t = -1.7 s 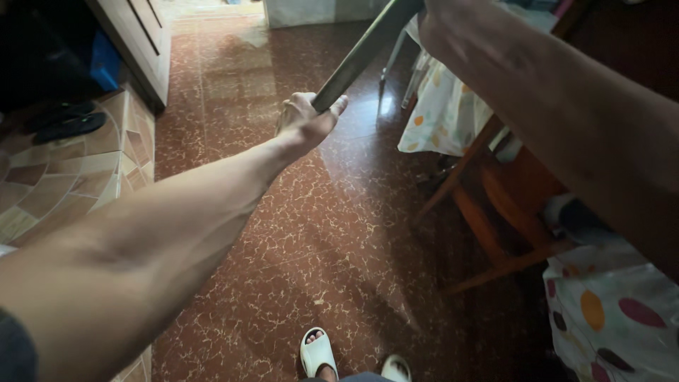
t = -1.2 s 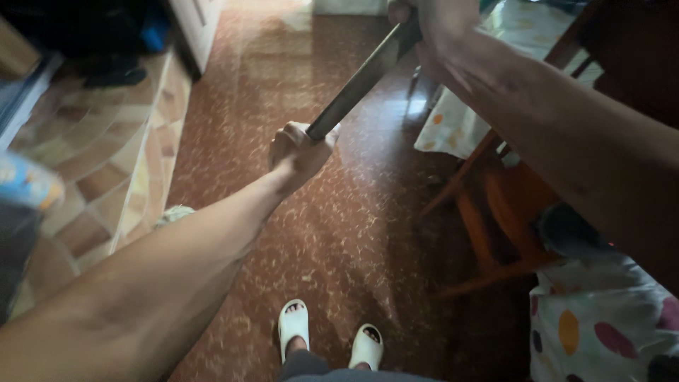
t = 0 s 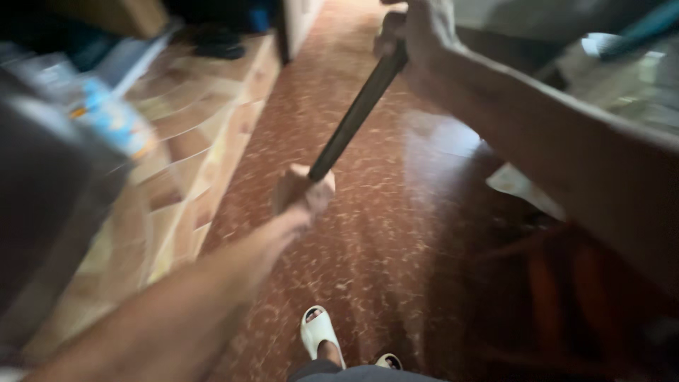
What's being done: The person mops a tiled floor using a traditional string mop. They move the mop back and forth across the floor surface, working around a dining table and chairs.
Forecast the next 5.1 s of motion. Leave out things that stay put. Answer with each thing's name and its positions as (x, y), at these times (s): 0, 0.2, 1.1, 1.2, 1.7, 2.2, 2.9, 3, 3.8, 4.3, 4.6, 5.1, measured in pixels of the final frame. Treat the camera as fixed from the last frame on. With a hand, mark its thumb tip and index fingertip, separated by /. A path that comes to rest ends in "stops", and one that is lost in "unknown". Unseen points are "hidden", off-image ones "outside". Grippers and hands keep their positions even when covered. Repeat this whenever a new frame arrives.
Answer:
string mop with wooden handle: (317, 173) (364, 123) (553, 172) (553, 176) (432, 189) (367, 235) outside outside outside outside outside outside
left hand: (328, 174)/(320, 196) (368, 126)/(357, 143) (567, 173)/(550, 192) (553, 180)/(544, 199) (439, 195)/(431, 198) (388, 252)/(367, 239) outside outside outside/(408, 368) outside outside outside
right hand: outside/(388, 7) outside outside outside (669, 96)/(636, 105) (548, 206)/(508, 218) unknown

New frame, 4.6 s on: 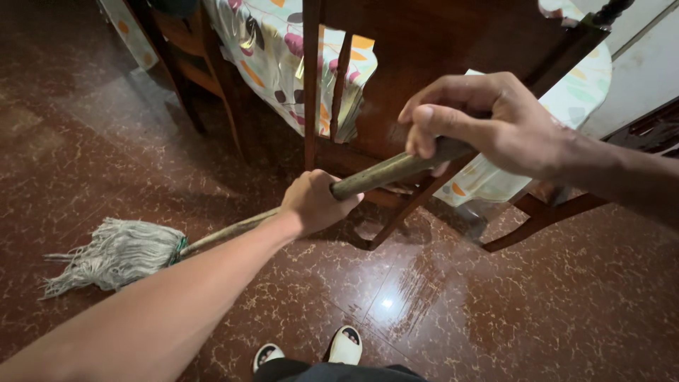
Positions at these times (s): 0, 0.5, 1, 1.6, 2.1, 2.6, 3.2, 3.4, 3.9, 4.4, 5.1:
string mop with wooden handle: (274, 214) (119, 235) (139, 242) (404, 276) (313, 273) (200, 273) (359, 308) (452, 333) (436, 288) (215, 319) (528, 365)
left hand: (360, 193)/(351, 199) (231, 203)/(210, 204) (245, 212)/(222, 214) (493, 257)/(469, 266) (375, 229)/(363, 231) (276, 224)/(263, 217) (381, 254)/(391, 268) (479, 270)/(450, 280) (417, 267)/(387, 268) (288, 269)/(279, 259) (521, 307)/(514, 297)
right hand: (427, 114)/(410, 118) (196, 204)/(195, 194) (196, 240)/(202, 235) (621, 232)/(572, 226) (518, 194)/(474, 194) (259, 251)/(264, 258) (554, 288)/(520, 293) outside (653, 220)/(597, 231) (299, 305)/(293, 308) outside

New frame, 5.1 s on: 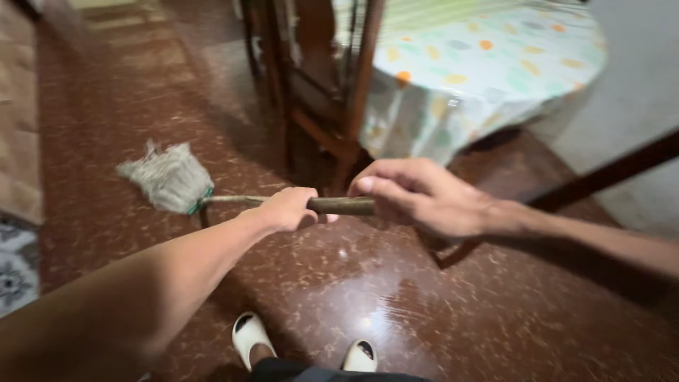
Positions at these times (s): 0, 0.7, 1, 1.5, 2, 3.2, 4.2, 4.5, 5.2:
string mop with wooden handle: (259, 201) (218, 195) (190, 180) (222, 212) (382, 302) (152, 239) outside outside (203, 266)
left hand: (321, 219)/(326, 218) (300, 198)/(283, 197) (266, 185)/(257, 183) (287, 225)/(283, 221) (470, 254)/(458, 270) (231, 224)/(223, 236) (407, 282)/(397, 305) (374, 306)/(404, 312) (293, 216)/(298, 222)
right hand: (376, 188)/(363, 199) (326, 141)/(314, 151) (241, 147)/(241, 159) (290, 199)/(291, 215) (623, 191)/(564, 193) (199, 226)/(204, 231) unknown

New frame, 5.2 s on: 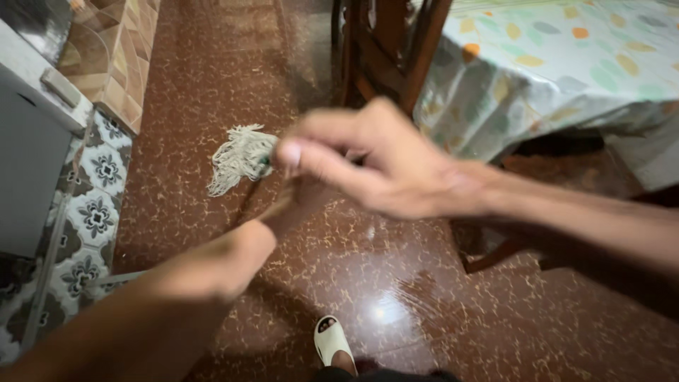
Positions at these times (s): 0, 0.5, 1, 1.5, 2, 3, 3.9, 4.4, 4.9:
string mop with wooden handle: (267, 161) (288, 78) (261, 83) outside outside outside outside outside outside
left hand: (351, 152)/(354, 160) (352, 61)/(355, 72) (273, 11)/(294, 7) outside outside outside outside outside outside
right hand: (307, 155)/(295, 169) outside/(269, 7) (253, 10)/(259, 48) outside outside outside outside outside outside

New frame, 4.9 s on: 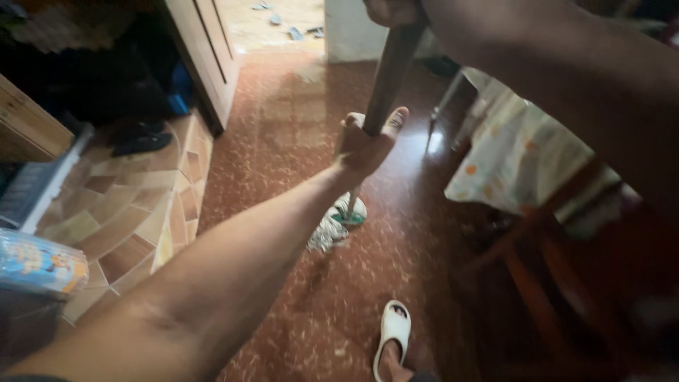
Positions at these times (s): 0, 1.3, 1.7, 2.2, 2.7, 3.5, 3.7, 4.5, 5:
string mop with wooden handle: (371, 127) (264, 50) (278, 40) (293, 18) (298, 6) (301, 16) outside (333, 24) (329, 49)
left hand: (402, 113)/(383, 147) (317, 68)/(320, 70) (320, 45)/(326, 53) (332, 30)/(335, 32) (331, 13)/(341, 20) (306, 49)/(326, 60) outside/(292, 9) (364, 70)/(367, 79) (354, 98)/(357, 105)
right hand: (370, 3)/(366, 33) outside/(272, 17) (288, 14)/(291, 26) outside/(305, 2) outside outside outside outside outside

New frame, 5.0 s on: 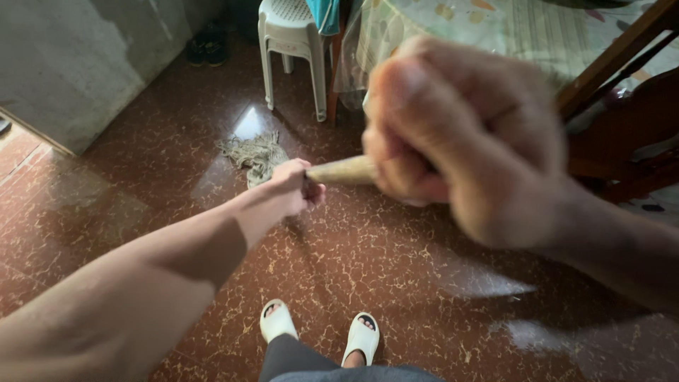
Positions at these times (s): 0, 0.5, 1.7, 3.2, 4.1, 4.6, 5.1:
string mop with wooden handle: (312, 173) (218, 133) (184, 136) (161, 73) (364, 237) (308, 178) (257, 115)
left hand: (304, 170)/(314, 173) (259, 148)/(251, 135) (277, 160)/(269, 145) (232, 91)/(232, 90) (421, 264)/(406, 255) (366, 201)/(356, 197) (315, 156)/(304, 144)
right hand: (421, 89)/(413, 160) (160, 50)/(197, 110) (200, 109)/(223, 151) (164, 58)/(177, 75) (639, 353)/(584, 320) (457, 188)/(430, 178) (332, 142)/(333, 140)

